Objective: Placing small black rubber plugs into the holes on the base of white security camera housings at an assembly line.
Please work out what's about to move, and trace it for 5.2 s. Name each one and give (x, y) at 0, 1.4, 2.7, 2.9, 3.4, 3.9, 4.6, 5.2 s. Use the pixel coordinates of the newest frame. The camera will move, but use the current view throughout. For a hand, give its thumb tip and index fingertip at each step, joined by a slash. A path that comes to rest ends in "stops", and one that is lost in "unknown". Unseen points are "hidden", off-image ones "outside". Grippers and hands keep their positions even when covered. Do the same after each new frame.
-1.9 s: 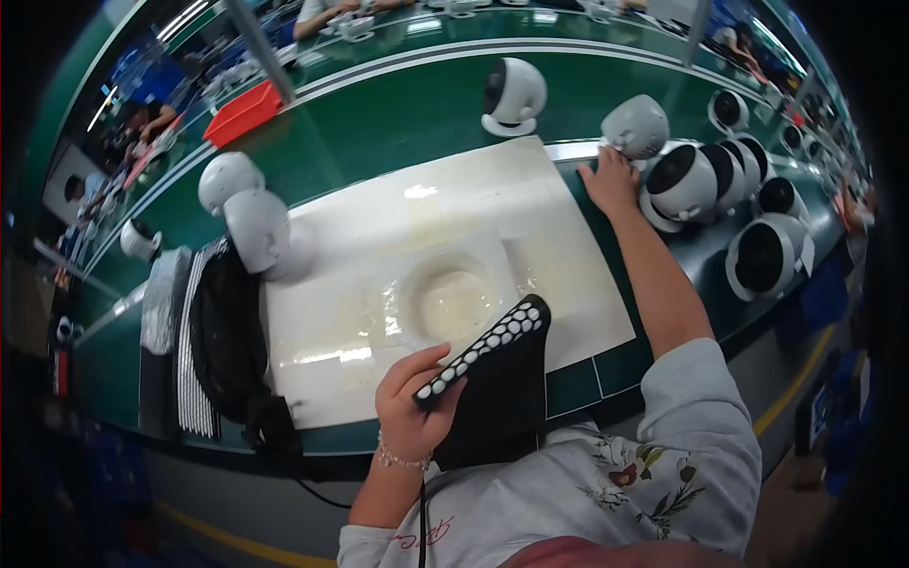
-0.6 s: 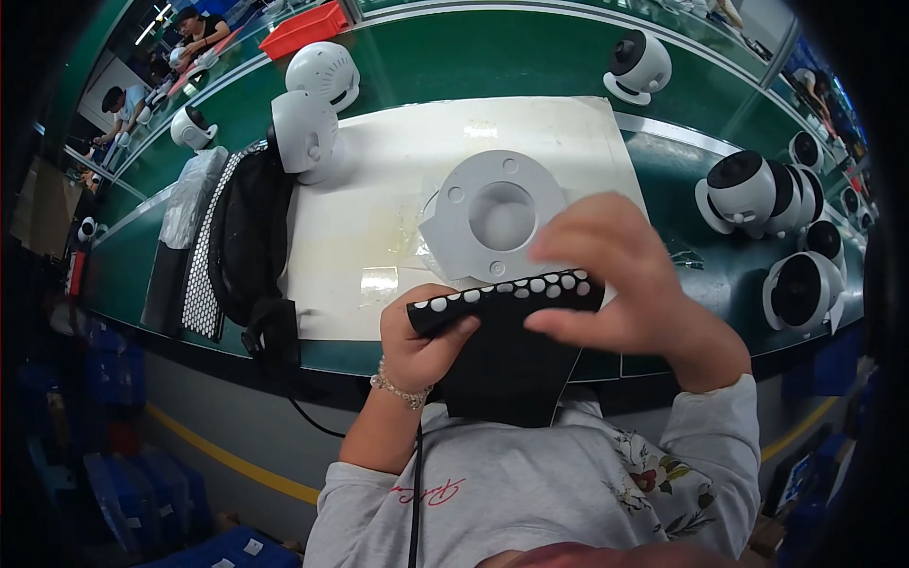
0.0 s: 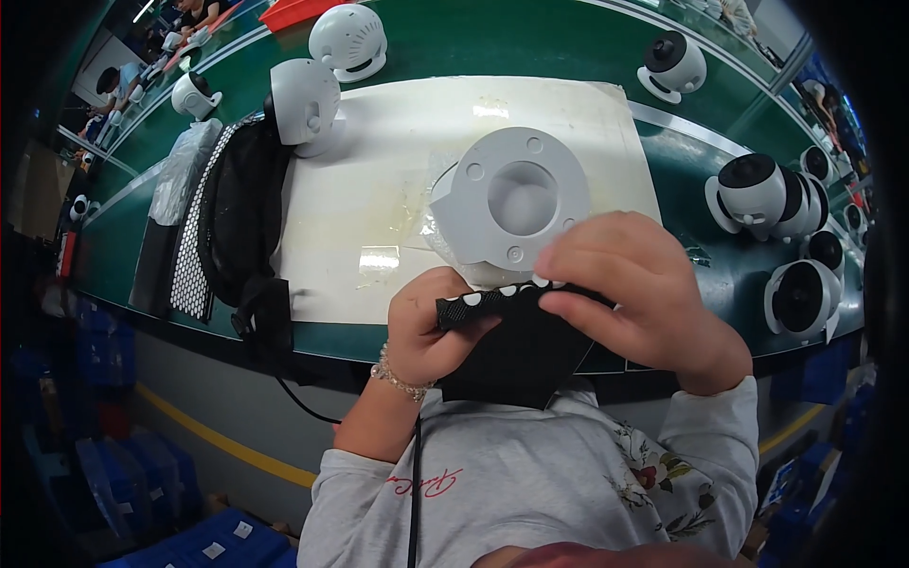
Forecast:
black sheet of rubber plugs: (514, 338) (521, 345) (510, 356) (538, 337) (558, 324) (561, 326) (555, 333) (540, 337)
white camera housing: (511, 202) (511, 202) (511, 202) (511, 202) (512, 201) (515, 206) (492, 211) (512, 203)
small black rubber plug: hidden hidden hidden hidden (534, 116) (540, 114) (497, 180) (492, 171)
small black rubber plug: hidden hidden hidden hidden (542, 58) (549, 62) (493, 126) (536, 248)
left hand: (492, 316)/(479, 310) (513, 330)/(510, 313) (512, 334)/(501, 322) (508, 339)/(506, 320) (513, 331)/(504, 313) (515, 336)/(509, 315) (520, 331)/(508, 313) (519, 328)/(512, 302)
right hand: (562, 299)/(554, 267) (517, 325)/(477, 278) (520, 319)/(496, 294) (551, 287)/(567, 205) (562, 165)/(552, 58) (568, 157)/(556, 59) (528, 185)/(510, 126) (554, 254)/(556, 242)

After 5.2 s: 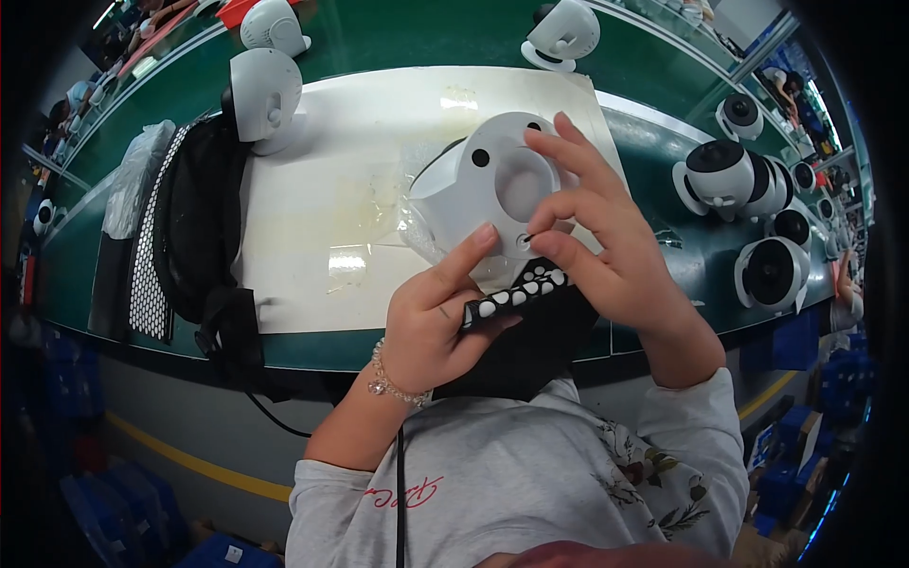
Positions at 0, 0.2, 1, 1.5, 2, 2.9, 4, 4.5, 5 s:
black sheet of rubber plugs: (528, 329) (525, 328) (514, 332) (507, 343) (527, 321) (540, 320) (545, 320) (532, 321) (540, 319)
white camera housing: (497, 192) (500, 190) (507, 189) (506, 192) (509, 187) (530, 173) (681, 29) stops
white camera housing: (562, 34) (562, 34) (562, 34) (562, 34) (562, 34) (562, 34) (685, 82) (696, 91) (685, 81)
left hand: (504, 321)/(497, 295) (502, 316)/(497, 291) (502, 308)/(494, 285) (498, 306)/(492, 285) (497, 310)/(490, 289) (495, 329)/(485, 311) (493, 357)/(487, 331) (487, 346)/(471, 329) (490, 347)/(476, 331)
right hand: (544, 243)/(545, 231) (542, 243)/(540, 239) (532, 319)/(527, 237) (526, 309)/(518, 285) (563, 258)/(569, 252) (569, 207)/(542, 172) (638, 85)/(660, 91) (652, 92)/(674, 101) (657, 95)/(658, 88)

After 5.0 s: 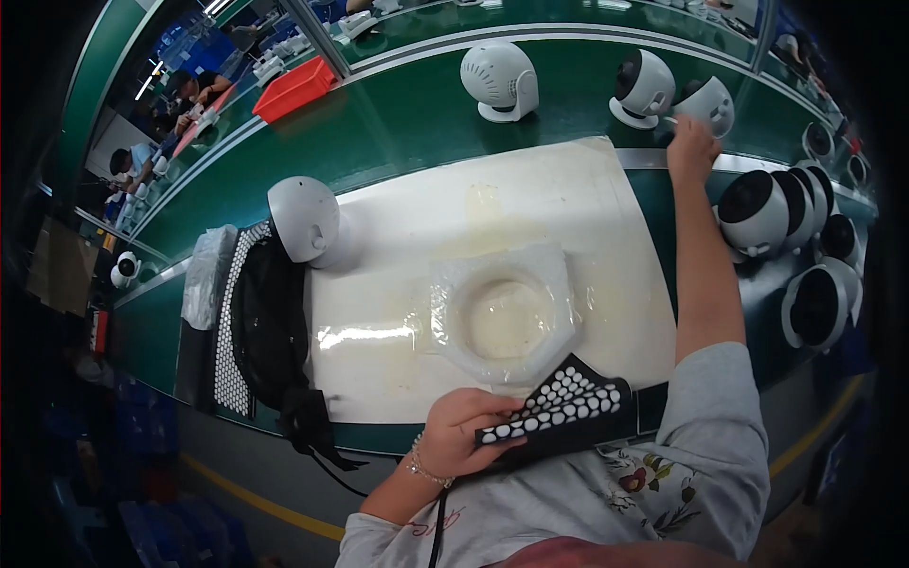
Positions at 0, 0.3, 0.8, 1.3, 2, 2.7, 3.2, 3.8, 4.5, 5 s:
white camera housing: (704, 108) (668, 135) (499, 314) stops
white camera housing: (498, 80) (498, 80) (498, 80) (557, 73) (630, 151) (689, 173) stops
right hand: (682, 129)/(681, 120) (681, 125)/(692, 111) (511, 258)/(490, 240) (521, 123)/(536, 105) (615, 228)/(624, 196) unknown

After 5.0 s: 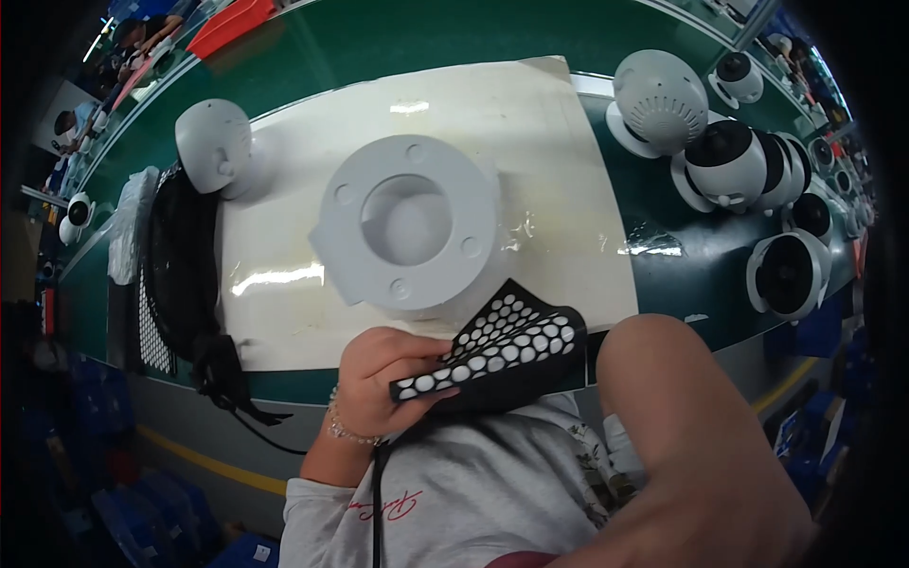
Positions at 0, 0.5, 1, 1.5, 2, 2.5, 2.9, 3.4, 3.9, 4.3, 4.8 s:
black sheet of rubber plugs: (504, 355) (516, 355) (508, 354) (502, 356) (511, 354) (513, 351) (508, 357) (512, 354) (488, 374) (471, 380) (419, 400)
left hand: (455, 386)/(436, 369) (465, 376)/(447, 363) (457, 382)/(438, 364) (456, 384)/(437, 370) (463, 377)/(445, 364) (460, 374)/(440, 362) (458, 375)/(438, 360) (458, 365)/(445, 348) (453, 361)/(447, 343) (427, 376)/(411, 361) (377, 399)/(334, 374)

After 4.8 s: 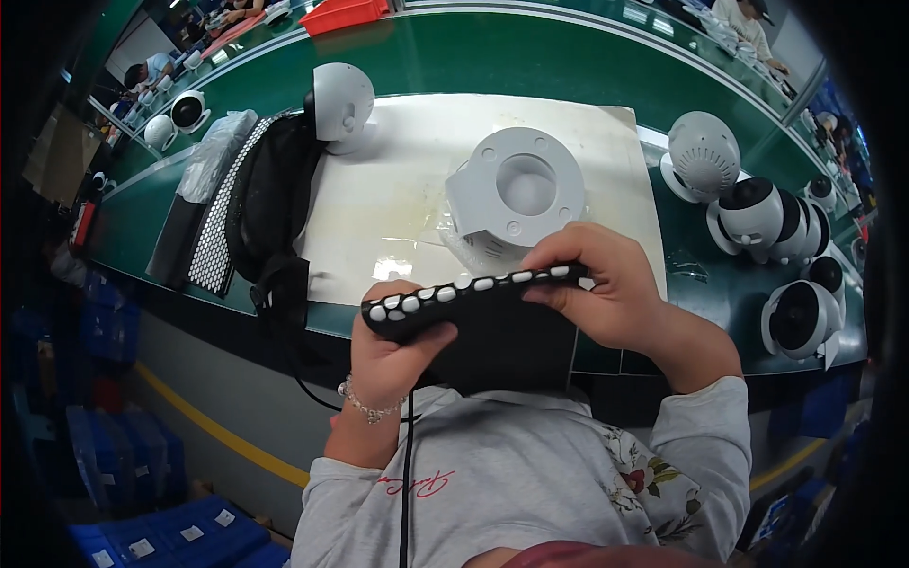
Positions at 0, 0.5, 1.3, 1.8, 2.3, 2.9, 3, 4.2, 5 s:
black sheet of rubber plugs: (494, 324) (490, 320) (483, 308) (537, 313) (546, 320) (549, 323) (549, 324) (546, 319) (537, 327)
white camera housing: (517, 192) (517, 192) (517, 192) (515, 192) (520, 202) (510, 211) (509, 211) (507, 207) (512, 199)
small black rubber plug: hidden hidden hidden (527, 116) (530, 113) (504, 180) (504, 178) (509, 179) (503, 168)
small black rubber plug: hidden hidden hidden (527, 75) (541, 69) (500, 125) (506, 121) (489, 132) (540, 251)
left hand: (451, 326)/(422, 293) (441, 319)/(414, 296) (469, 314)/(453, 314) (495, 310)/(483, 294) (492, 335)/(494, 307) (497, 339)/(499, 312) (497, 339)/(498, 312) (508, 327)/(498, 303) (507, 320)/(498, 299)
right hand: (532, 302)/(525, 258) (553, 281)/(549, 260) (524, 331)/(509, 330) (559, 159)/(539, 80) (571, 157)/(548, 74) (524, 186)/(508, 126) (530, 191)/(512, 134) (529, 182)/(502, 136) (556, 255)/(555, 242)

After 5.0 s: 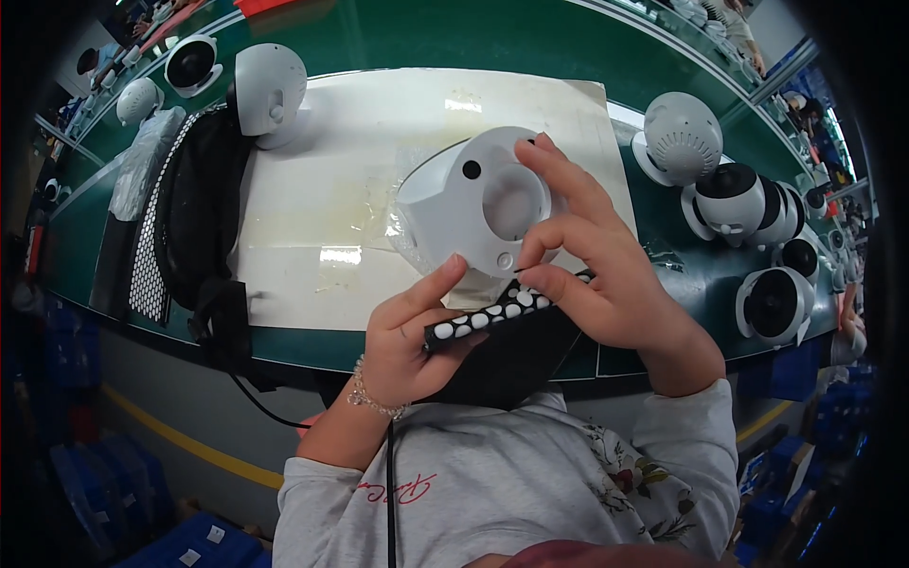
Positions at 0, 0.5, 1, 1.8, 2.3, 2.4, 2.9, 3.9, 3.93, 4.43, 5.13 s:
black sheet of rubber plugs: (511, 344) (506, 345) (499, 346) (511, 333) (527, 336) (529, 334) (530, 338) (527, 341) (524, 339) (471, 333) (466, 331)
white camera housing: (483, 206) (485, 207) (493, 200) (502, 202) (517, 170) (536, 92) (633, 40) stops
white camera housing: (679, 138) (679, 138) (679, 138) (679, 138) (679, 138) (679, 138) (679, 138) (545, 137) (533, 137) (494, 191) (494, 191)
small black rubber plug: (531, 142) (531, 142) (531, 142) (531, 142) (543, 106) (553, 42) hidden hidden hidden hidden hidden
small black rubber plug: (472, 169) (472, 169) (472, 169) (472, 169) (484, 154) (501, 70) hidden hidden hidden hidden hidden
small black rubber plug: (518, 270) (509, 262) (503, 259) (503, 259) (548, 236) (548, 140) hidden hidden hidden hidden hidden
left hand: (476, 336)/(465, 315) (474, 329)/(464, 315) (473, 327)/(473, 306) (472, 327)/(473, 309) (477, 353)/(462, 334) (478, 357)/(464, 338) (468, 355)/(459, 339) (471, 363)/(460, 343) (471, 360)/(457, 339) (411, 324)/(395, 303) (401, 331)/(374, 302)
right hand: (536, 272)/(536, 258) (528, 258)/(526, 255) (521, 315)/(520, 272) (566, 250)/(569, 228) (592, 176)/(572, 141) (584, 107)/(574, 84) (539, 115)/(554, 95) (649, 113)/(619, 106) (630, 110)/(594, 105) (583, 195)/(553, 210) (543, 311)/(539, 282)

